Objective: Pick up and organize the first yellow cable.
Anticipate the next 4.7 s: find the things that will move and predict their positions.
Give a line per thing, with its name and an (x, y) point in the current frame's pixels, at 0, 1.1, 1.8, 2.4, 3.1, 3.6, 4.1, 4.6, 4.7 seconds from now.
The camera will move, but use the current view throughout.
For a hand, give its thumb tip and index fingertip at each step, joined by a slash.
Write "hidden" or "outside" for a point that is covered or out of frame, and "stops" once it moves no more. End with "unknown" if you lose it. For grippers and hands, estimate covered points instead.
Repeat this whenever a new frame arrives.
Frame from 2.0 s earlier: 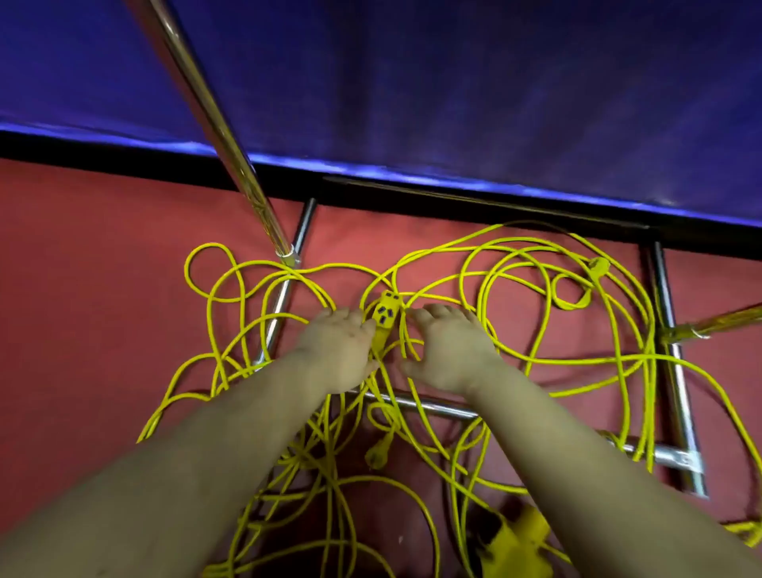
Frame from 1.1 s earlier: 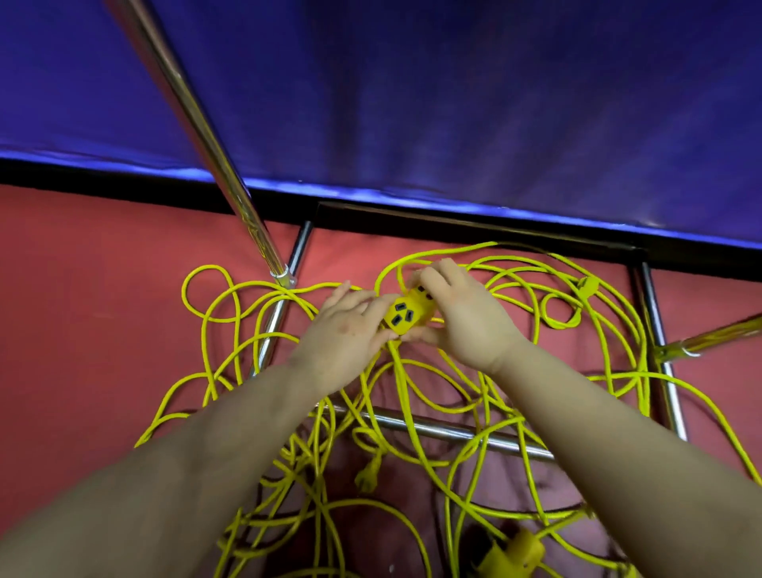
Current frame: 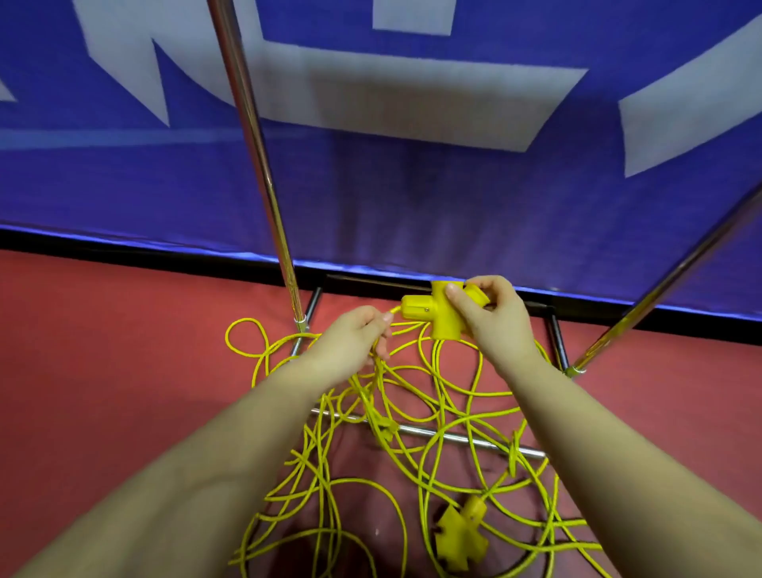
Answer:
yellow extension cable with multi-socket head: (423, 312) (497, 308) (470, 378) (475, 370) (479, 389) (494, 399) (486, 412) (489, 391) (491, 390)
left hand: (389, 311)/(390, 332) (535, 282)/(564, 315) (439, 294)/(466, 314) (472, 327)/(480, 306) (456, 329)/(457, 362) (453, 329)/(480, 349) (491, 342)/(500, 369) (447, 321)/(469, 341) (445, 323)/(466, 342)
right hand: (446, 286)/(463, 284) (658, 269)/(625, 289) (496, 349)/(492, 386) (486, 344)/(468, 327) (550, 340)/(567, 369) (618, 310)/(620, 326) (530, 362)/(530, 332) (594, 307)/(590, 326) (598, 308)/(592, 324)

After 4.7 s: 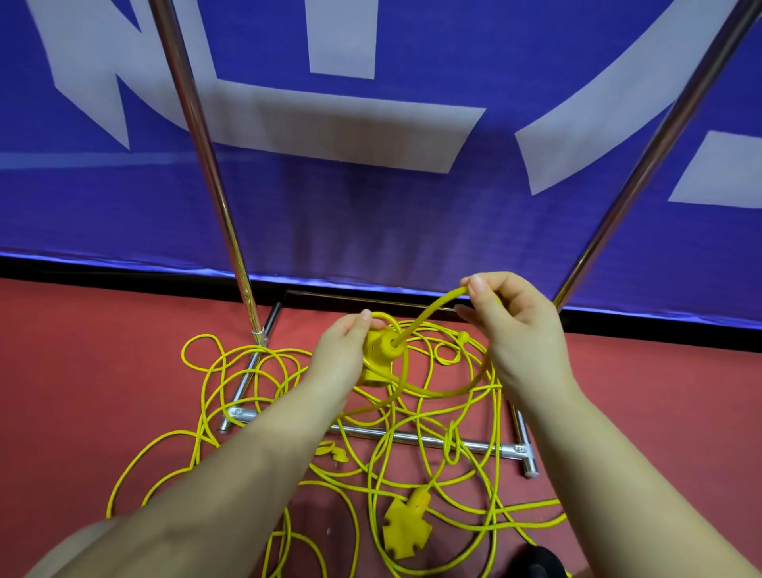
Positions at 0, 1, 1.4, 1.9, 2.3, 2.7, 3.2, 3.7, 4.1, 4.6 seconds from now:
yellow extension cable with multi-socket head: (396, 355) (369, 388) (353, 394) (336, 396) (324, 392) (358, 361) (454, 378) (431, 380) (388, 420) (350, 409)
left hand: (367, 308)/(384, 323) (325, 307)/(344, 312) (361, 291)/(378, 301) unknown
right hand: (466, 279)/(457, 289) (371, 397)/(387, 367) (380, 362)/(415, 337) (348, 381)/(367, 389) (322, 382)/(335, 398) (357, 344)/(369, 353) (488, 294)/(460, 306) (558, 281)/(521, 285) (371, 400)/(361, 445) (421, 334)/(416, 336)

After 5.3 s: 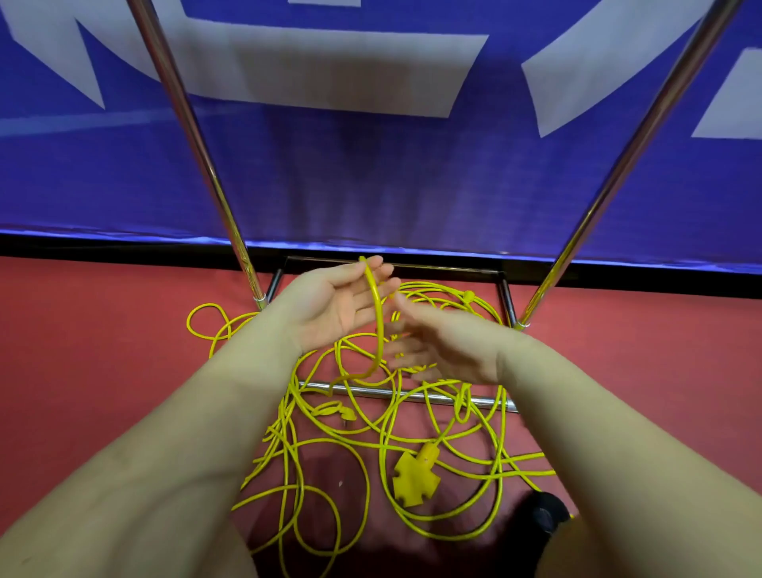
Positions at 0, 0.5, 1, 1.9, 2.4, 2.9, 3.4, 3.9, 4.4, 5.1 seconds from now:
yellow extension cable with multi-socket head: (379, 346) (414, 330) (376, 330) (382, 338) (403, 309) (409, 328) (413, 322) (384, 330) (384, 336) (419, 333)
left hand: (368, 269)/(385, 266) (410, 321)/(416, 315) (356, 277)/(374, 277) (375, 280)/(389, 298) (393, 286)/(409, 301) (373, 264)/(391, 288) (415, 329)/(420, 339) (352, 248)/(371, 248) (382, 288)/(397, 298) (418, 345)/(423, 332)
right hand: (390, 299)/(374, 335) (432, 268)/(430, 282) (374, 348)/(380, 318) (411, 276)/(403, 292) (434, 261)/(422, 277) (395, 323)/(396, 343) (452, 244)/(437, 247) (374, 317)/(380, 330) (419, 267)/(412, 275) (460, 240)/(454, 242)

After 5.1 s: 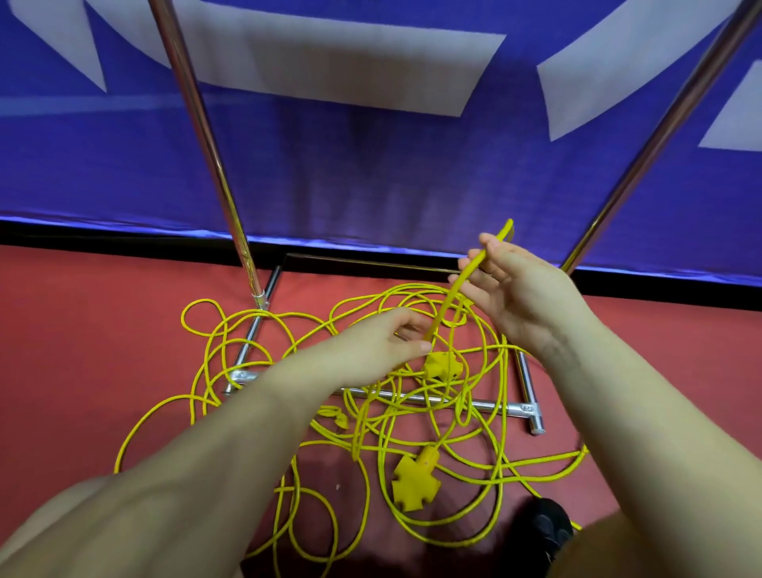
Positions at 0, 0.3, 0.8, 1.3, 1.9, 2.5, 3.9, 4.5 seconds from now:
yellow extension cable with multi-socket head: (433, 331) (417, 332) (408, 325) (385, 333) (357, 343) (424, 340) (416, 340) (384, 338)
left hand: (431, 344)/(435, 331) (406, 275)/(413, 281) (417, 295)/(427, 304) (394, 276)/(409, 298) (353, 240)/(371, 249) (351, 248)/(385, 274) (383, 273)/(396, 274) (398, 302)/(409, 311)
right hand: (480, 237)/(474, 238) (430, 280)/(423, 283) (441, 261)/(434, 270) (416, 287)/(415, 283) (389, 322)/(368, 324) (444, 269)/(434, 262) (398, 350)/(397, 351) (450, 256)/(443, 256)

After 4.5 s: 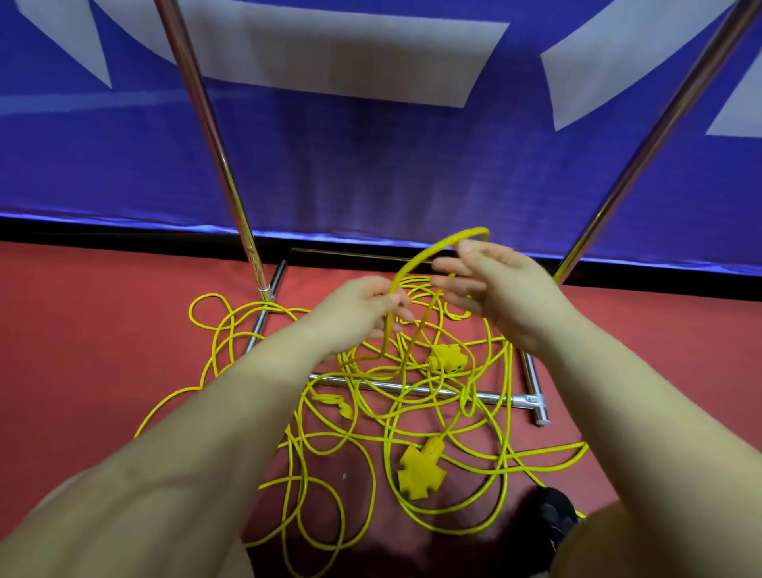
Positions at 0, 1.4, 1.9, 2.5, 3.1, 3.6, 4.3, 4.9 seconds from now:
yellow extension cable with multi-socket head: (388, 328) (389, 327) (416, 320) (401, 327) (411, 323) (391, 327) (417, 326) (422, 328)
left hand: (401, 292)/(413, 301) (403, 316)/(397, 329) (396, 261)/(415, 267) (379, 241)/(397, 241) (394, 251)/(408, 255) (410, 309)/(420, 328) (424, 326)/(434, 335) (403, 278)/(414, 279)
right hand: (453, 245)/(446, 246) (470, 223)/(458, 228) (417, 286)/(407, 297) (398, 326)/(395, 331) (407, 304)/(401, 282) (483, 222)/(468, 228) (478, 234)/(467, 236) (416, 295)/(425, 313)

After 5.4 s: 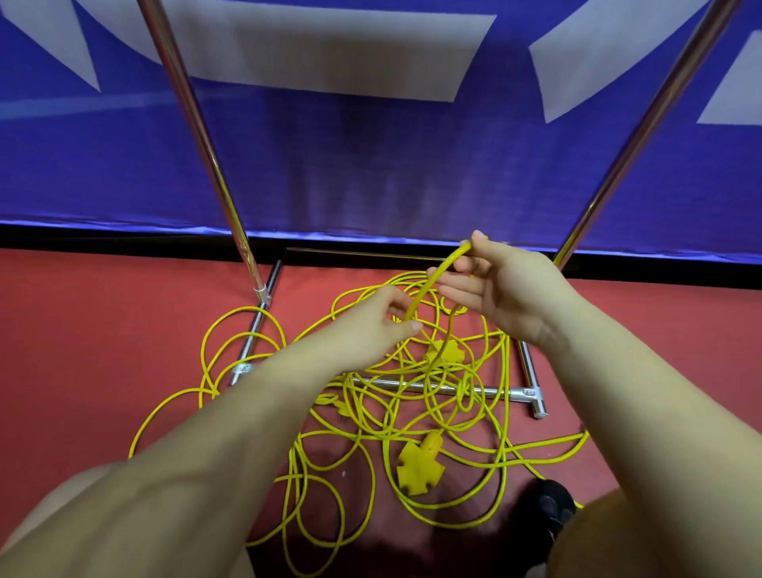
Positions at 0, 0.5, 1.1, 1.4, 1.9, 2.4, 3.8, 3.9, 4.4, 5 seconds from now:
yellow extension cable with multi-socket head: (410, 316) (404, 320) (394, 329) (389, 325) (384, 324) (384, 329) (384, 332) (398, 328) (379, 329) (398, 316)
left hand: (424, 322)/(418, 309) (368, 245)/(382, 250) (416, 292)/(430, 322) (368, 248)/(378, 253) (404, 288)/(418, 309) (352, 235)/(361, 235) (393, 285)/(406, 301) (379, 251)/(395, 266) (398, 301)/(411, 313) (414, 308)/(423, 318)
right hand: (467, 232)/(456, 248) (379, 340)/(375, 326) (460, 233)/(445, 236) (400, 274)/(391, 284) (428, 241)/(412, 252) (387, 271)/(366, 325) (423, 252)/(415, 262) (386, 314)/(385, 308) (453, 232)/(439, 238) (451, 238)/(443, 242)

